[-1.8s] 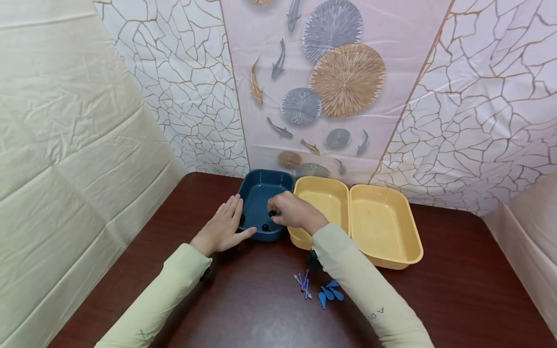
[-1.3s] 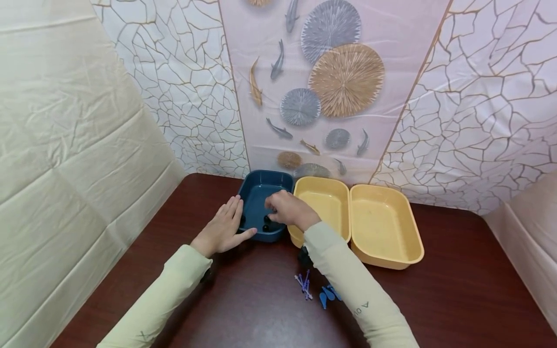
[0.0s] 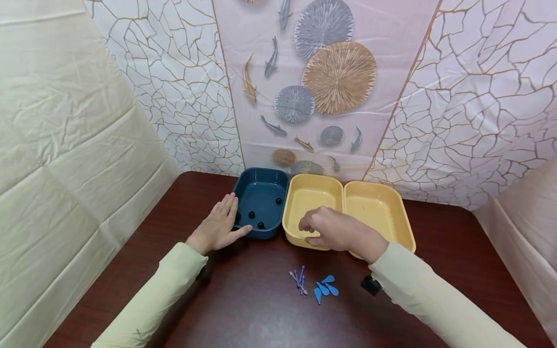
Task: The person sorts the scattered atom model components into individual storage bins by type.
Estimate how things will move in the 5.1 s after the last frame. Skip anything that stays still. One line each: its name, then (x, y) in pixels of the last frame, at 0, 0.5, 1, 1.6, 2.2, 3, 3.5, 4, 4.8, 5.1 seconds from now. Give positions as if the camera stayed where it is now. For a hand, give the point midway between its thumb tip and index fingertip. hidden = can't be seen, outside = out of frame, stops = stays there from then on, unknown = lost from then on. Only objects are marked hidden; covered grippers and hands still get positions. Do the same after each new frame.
short purple bond stick: (297, 276) (297, 276) hidden hidden (298, 279) (312, 253) (313, 224) (310, 217) (320, 235) (320, 235)
right hand: (309, 236) (309, 263) (307, 282) (304, 285) (310, 276) (321, 251) (322, 224) (317, 215) (323, 214) (325, 222)

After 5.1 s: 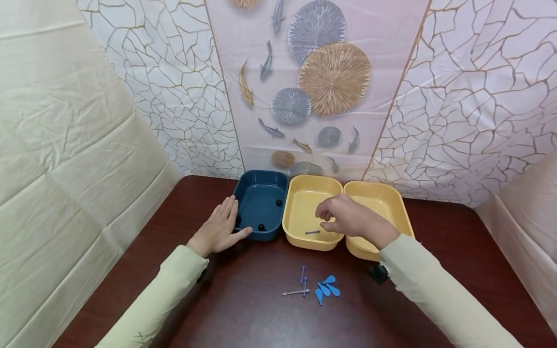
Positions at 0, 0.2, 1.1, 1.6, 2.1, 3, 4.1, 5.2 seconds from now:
long pale bond stick: (296, 292) (296, 292) (296, 292) (296, 292) (296, 293) (297, 284) hidden (301, 225)
right hand: (324, 222) (323, 232) (316, 277) (314, 290) (315, 292) (316, 282) (320, 233) (317, 223)

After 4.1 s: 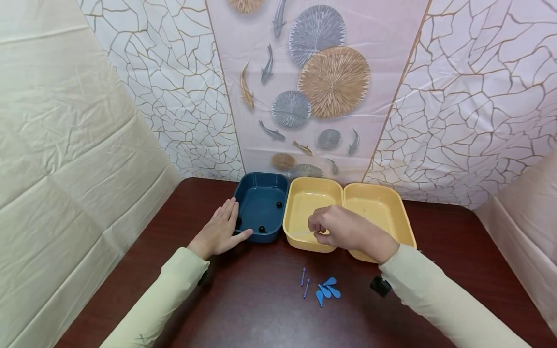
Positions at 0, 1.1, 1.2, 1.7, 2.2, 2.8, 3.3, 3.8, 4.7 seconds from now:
short purple bond stick: (306, 288) (306, 288) (306, 288) (306, 288) (306, 288) (306, 288) (306, 288) (305, 289) (307, 272)
right hand: (320, 234) (317, 224) (316, 225) (317, 223) (312, 242) (314, 271) (314, 283) (314, 283) (319, 265)

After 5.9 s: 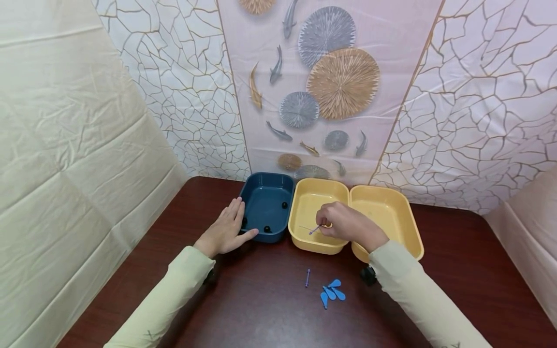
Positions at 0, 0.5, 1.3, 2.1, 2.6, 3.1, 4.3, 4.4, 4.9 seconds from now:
short purple bond stick: (315, 229) (314, 226) (307, 212) stops
short purple bond stick: (307, 277) (307, 277) (307, 277) (307, 277) (307, 277) (308, 279) (311, 276) (311, 274) (313, 254)
right hand: (326, 227) (323, 225) (331, 222) (318, 247) (317, 267) (314, 271) (319, 269) (319, 267) (321, 250)

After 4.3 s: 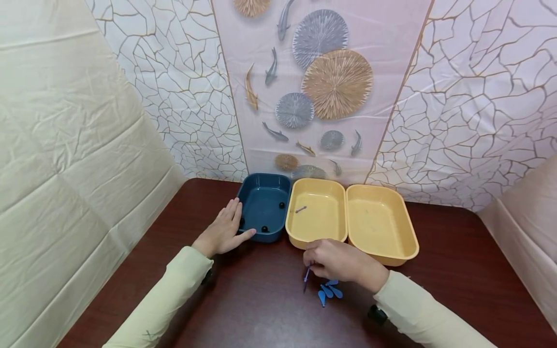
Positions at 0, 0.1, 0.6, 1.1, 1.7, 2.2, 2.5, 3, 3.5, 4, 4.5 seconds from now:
short purple bond stick: (307, 274) (307, 271) (309, 252) (314, 232) (309, 227) (305, 229) (297, 225) stops
right hand: (316, 267) (316, 265) (318, 248) (321, 230) (318, 225) (319, 223) (319, 222) (325, 238) (335, 260) (341, 279) (341, 284)

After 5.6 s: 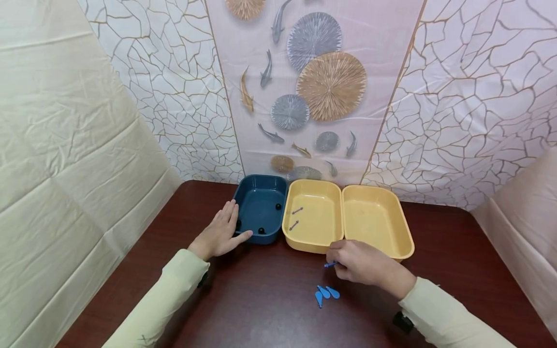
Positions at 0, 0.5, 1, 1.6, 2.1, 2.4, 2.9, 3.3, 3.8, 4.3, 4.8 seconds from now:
blue teardrop orbital piece: (331, 264) (342, 244) (353, 224) (359, 226) (357, 231) stops
right hand: (342, 264) (351, 246) (362, 227) (369, 229) (370, 229) (365, 233) (355, 251) (344, 273) (339, 294) (340, 294) (343, 291)

